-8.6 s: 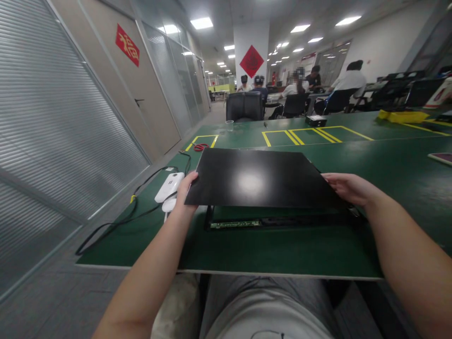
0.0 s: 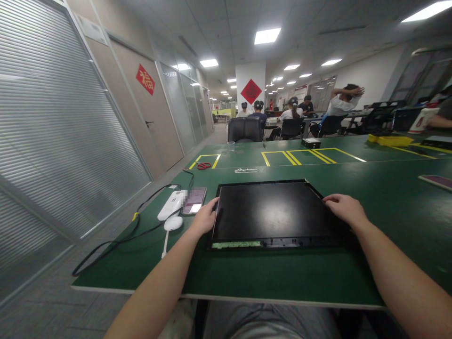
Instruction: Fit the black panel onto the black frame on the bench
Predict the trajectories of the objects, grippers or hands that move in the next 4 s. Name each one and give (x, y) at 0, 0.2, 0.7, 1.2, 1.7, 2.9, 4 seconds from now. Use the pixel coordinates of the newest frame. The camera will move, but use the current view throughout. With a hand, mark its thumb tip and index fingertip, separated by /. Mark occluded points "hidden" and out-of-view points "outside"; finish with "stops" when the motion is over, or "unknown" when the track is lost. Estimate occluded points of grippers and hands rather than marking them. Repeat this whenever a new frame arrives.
flat black panel: (272, 210) (273, 209) (272, 207) (272, 205) (272, 205) (272, 202) (274, 195)
left hand: (213, 213)/(220, 199) (216, 210)/(221, 199) (216, 204)/(215, 195) (221, 201)/(215, 195) (219, 202)/(221, 200) (225, 204)/(223, 194) (214, 200)/(214, 192)
right hand: (327, 203)/(323, 203) (327, 203)/(324, 203) (329, 203)/(324, 203) (328, 203)/(324, 203) (328, 203)/(324, 203) (325, 202)/(324, 200) (330, 194)/(327, 187)

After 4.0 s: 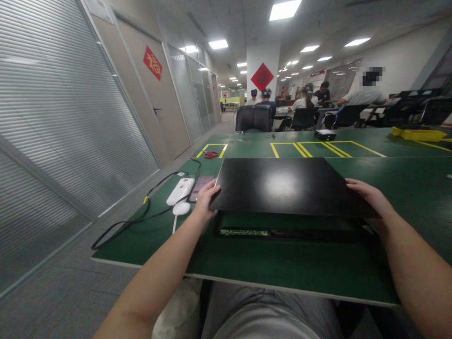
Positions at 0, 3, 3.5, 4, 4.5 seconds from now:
flat black panel: (284, 186) (383, 181) (369, 178) (308, 178) (282, 186)
left hand: (222, 187)/(222, 180) (237, 204)/(238, 199) (236, 202)/(237, 196) (228, 187)/(228, 187) (223, 189)/(223, 181)
right hand: (345, 188)/(342, 180) (377, 194)/(386, 193) (380, 189)/(389, 187) (369, 186)/(366, 182) unknown

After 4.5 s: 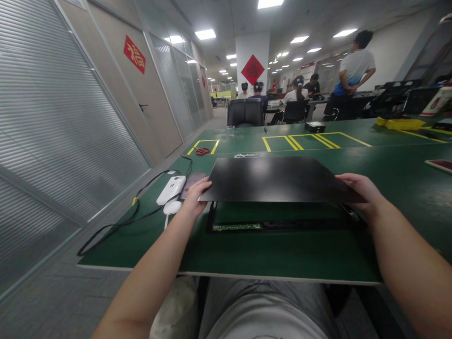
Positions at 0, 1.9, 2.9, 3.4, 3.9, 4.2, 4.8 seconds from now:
flat black panel: (273, 179) (272, 188) (272, 189) (272, 190) (273, 189) (272, 189) (272, 194)
left hand: (213, 184)/(213, 177) (222, 193)/(219, 186) (222, 195)/(221, 183) (222, 195)/(221, 184) (223, 192)/(220, 184) (223, 192)/(220, 184) (223, 200)/(220, 193)

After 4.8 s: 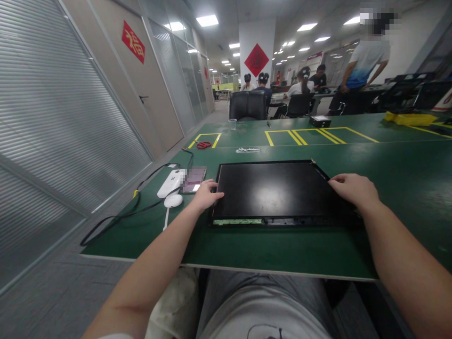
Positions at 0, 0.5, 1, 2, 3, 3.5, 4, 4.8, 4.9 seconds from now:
left hand: (224, 194)/(221, 188) (226, 194)/(224, 181) (237, 215)/(243, 203) (238, 218)/(244, 204) (218, 191)/(217, 189) (214, 192)/(218, 190) unknown

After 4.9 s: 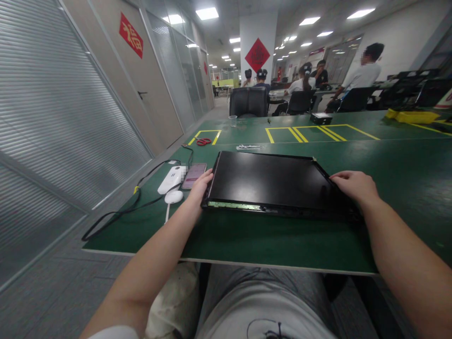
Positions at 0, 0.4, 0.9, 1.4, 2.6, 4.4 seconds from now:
flat black panel: (273, 180) (274, 178) (274, 180) (276, 180) (289, 168) (369, 161)
left hand: (216, 174)/(213, 169) (220, 173)/(216, 168) (225, 178)/(222, 176) (226, 180)/(222, 176) (219, 173)/(220, 170) (229, 192)/(230, 186)
right hand: (333, 179)/(332, 180) (333, 179)/(332, 180) (333, 180)/(330, 180) (332, 181)/(329, 180) (356, 162)/(342, 164) (370, 171)/(377, 170)

